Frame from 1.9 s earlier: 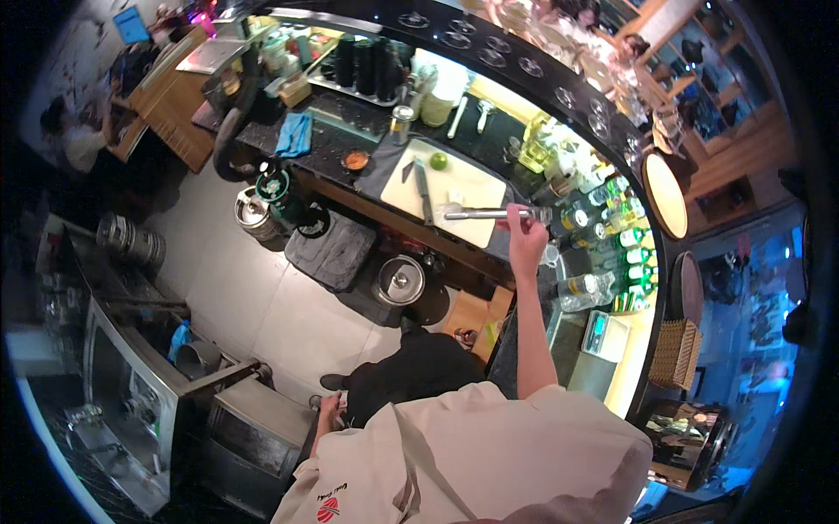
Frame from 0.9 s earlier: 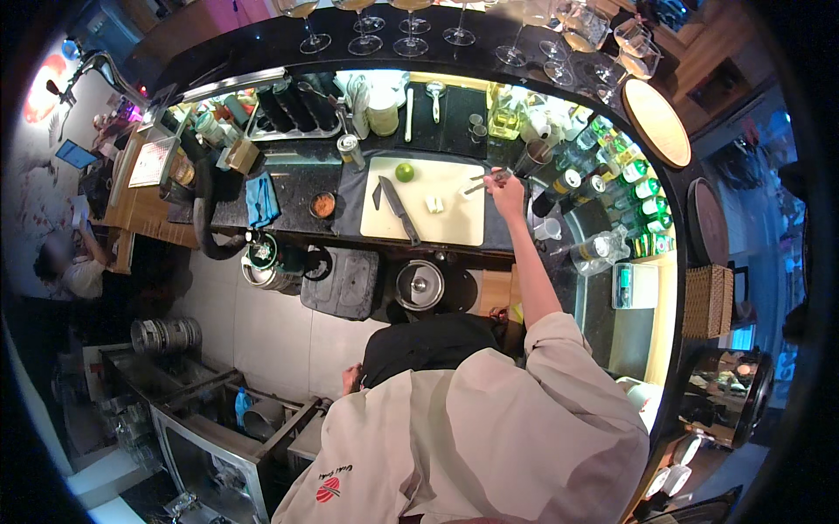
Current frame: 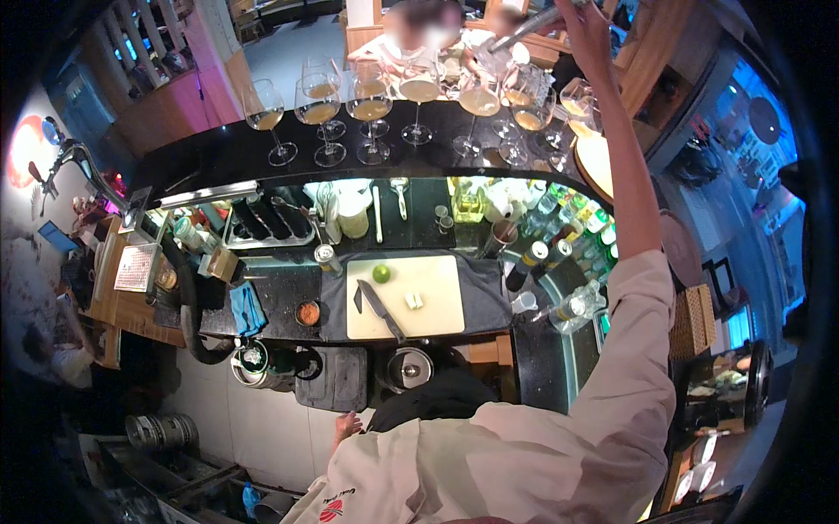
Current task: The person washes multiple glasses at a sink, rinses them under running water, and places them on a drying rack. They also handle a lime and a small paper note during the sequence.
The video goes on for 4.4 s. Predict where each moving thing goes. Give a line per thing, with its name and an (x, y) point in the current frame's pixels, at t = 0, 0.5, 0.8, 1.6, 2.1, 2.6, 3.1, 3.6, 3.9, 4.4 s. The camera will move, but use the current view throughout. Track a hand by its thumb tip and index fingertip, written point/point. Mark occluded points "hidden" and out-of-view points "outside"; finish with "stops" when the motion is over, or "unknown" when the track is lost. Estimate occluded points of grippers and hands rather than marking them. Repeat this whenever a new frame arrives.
metal tongs: (531, 25) (438, 16) (431, 23) (422, 39) (420, 49) (421, 49) (446, 1) (485, 162) (462, 250) (443, 287)
ice cube: (490, 56) (426, 52) (421, 58) (416, 75) hidden hidden hidden hidden hidden hidden
left hand: (354, 410)/(356, 414) (388, 400)/(390, 406) (391, 406)/(393, 412) (389, 411)/(393, 416) (392, 411)/(395, 416) (389, 407)/(394, 413) (390, 406)/(396, 411) (392, 392)/(399, 399) (400, 412)/(402, 415) (410, 427)/(411, 431)
right hand: outside outside (431, 1)/(436, 0) (418, 18)/(423, 16) (411, 38)/(429, 38) (421, 34)/(423, 37) outside (503, 145)/(487, 133) (461, 253)/(453, 243) (454, 306)/(440, 302)

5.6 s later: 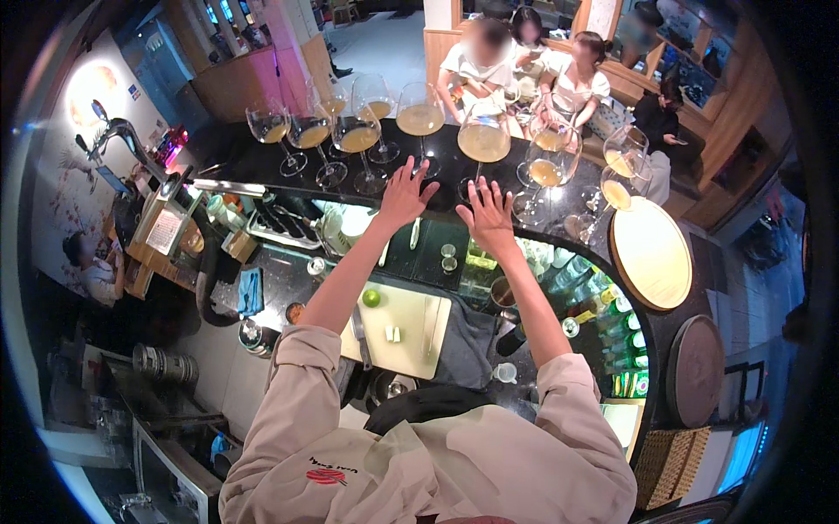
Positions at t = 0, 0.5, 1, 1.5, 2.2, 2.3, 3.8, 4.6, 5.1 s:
coupe glass with pale cocktail: (421, 127) (423, 127) (433, 117) stops
coupe glass with pale cocktail: (482, 148) (485, 136) (487, 123) (487, 124) hidden hidden (486, 123) stops
left hand: (434, 187)/(423, 162) (438, 175)/(431, 153) (447, 168)/(439, 144) (454, 173)/(442, 148) (453, 175)/(444, 151) (452, 175)/(444, 151) (429, 171)/(420, 181) stops
right hand: (460, 210)/(473, 183) (460, 192)/(475, 168) (462, 175)/(478, 154) (463, 174)/(477, 153) unknown

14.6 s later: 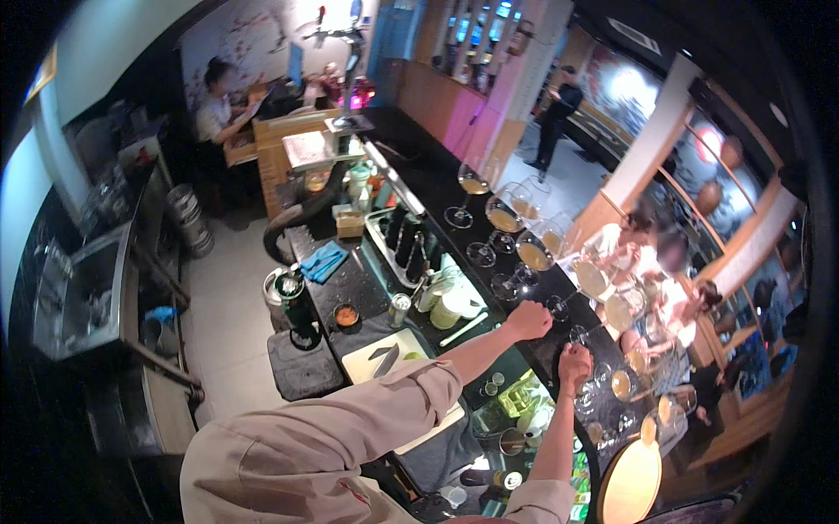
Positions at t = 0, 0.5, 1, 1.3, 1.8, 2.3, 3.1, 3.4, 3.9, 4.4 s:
clear drinking glass: hidden hidden hidden hidden (100, 324) (100, 324) (98, 315) (81, 278) (77, 243) (77, 243)
left hand: (550, 320)/(538, 323) (536, 353)/(523, 352) (340, 373)/(337, 385) (261, 398)/(262, 409) (228, 466)/(231, 473) (184, 403)/(188, 408) (117, 343)/(114, 344) (116, 326)/(112, 330) (122, 332)/(120, 334) (105, 319)/(103, 319)
right hand: (569, 344)/(570, 352) (570, 337)/(575, 344) (577, 330)/(584, 336) (489, 360)/(486, 370) (310, 414)/(320, 422) (300, 406)/(309, 415) (269, 327)/(274, 334) (246, 330)/(251, 337) (231, 340)/(232, 349) (227, 348)/(229, 357)

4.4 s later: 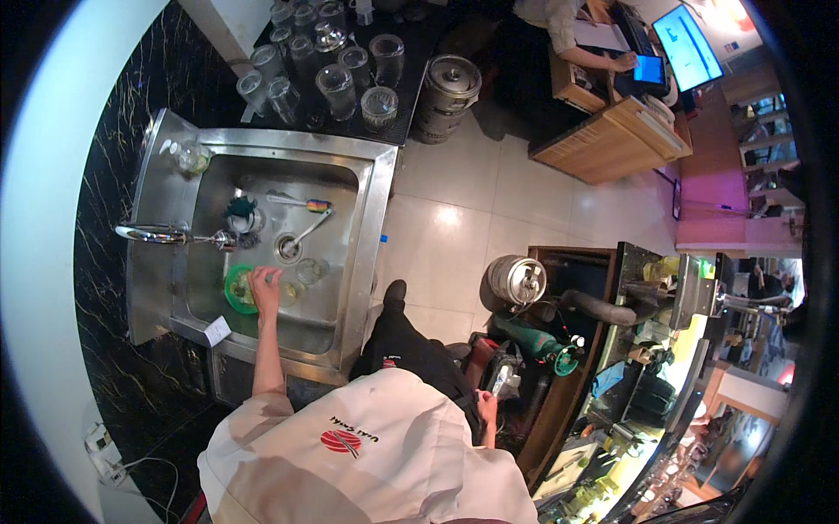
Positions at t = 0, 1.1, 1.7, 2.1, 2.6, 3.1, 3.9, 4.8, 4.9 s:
long metal bar spoon: hidden hidden hidden (355, 91) (350, 109) (350, 32) (578, 232) (588, 466) (592, 465)
left hand: (280, 273)/(275, 272) (487, 325)/(484, 311) (370, 70)/(365, 73) (352, 43)/(346, 48) (339, 75)/(340, 76) (354, 20)/(346, 12) (591, 206)/(589, 207) (455, 301)/(442, 298) (447, 296)/(432, 295)
right hand: (478, 387)/(475, 396) (496, 386)/(493, 387) (511, 357)/(509, 362) (489, 376)/(485, 381) (501, 370)/(496, 373) (497, 356)/(492, 356) (557, 297)/(565, 295) (579, 465)/(575, 466) (584, 465)/(581, 467)

